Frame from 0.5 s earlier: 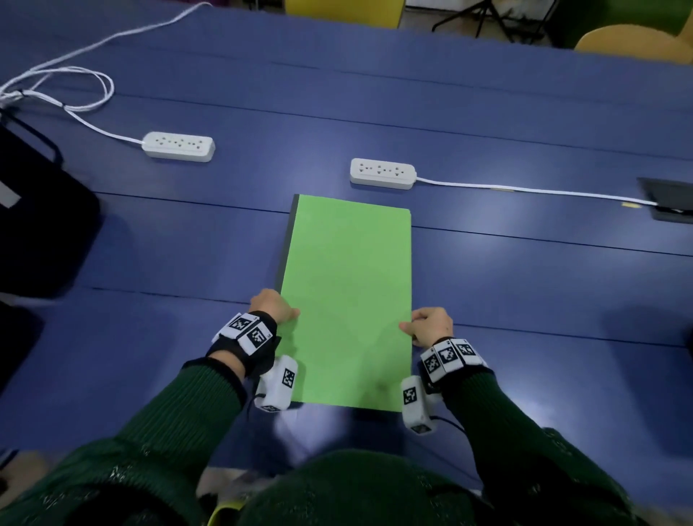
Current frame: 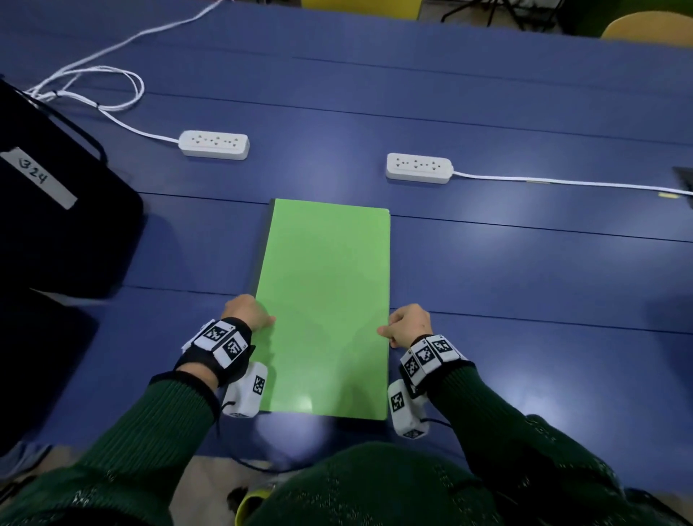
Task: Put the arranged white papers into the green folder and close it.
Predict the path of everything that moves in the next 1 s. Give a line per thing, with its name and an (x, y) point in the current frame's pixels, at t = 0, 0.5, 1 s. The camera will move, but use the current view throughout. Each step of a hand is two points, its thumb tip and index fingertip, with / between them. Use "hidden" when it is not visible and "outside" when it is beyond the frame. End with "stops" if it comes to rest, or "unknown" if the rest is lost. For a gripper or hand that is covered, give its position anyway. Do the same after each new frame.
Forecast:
green folder: (326, 304) (308, 305) (308, 303)
left hand: (272, 315)/(245, 310) (251, 320)/(227, 298) (252, 306)/(245, 277)
right hand: (378, 331)/(391, 329) (357, 334)/(369, 317) (365, 330)/(372, 320)

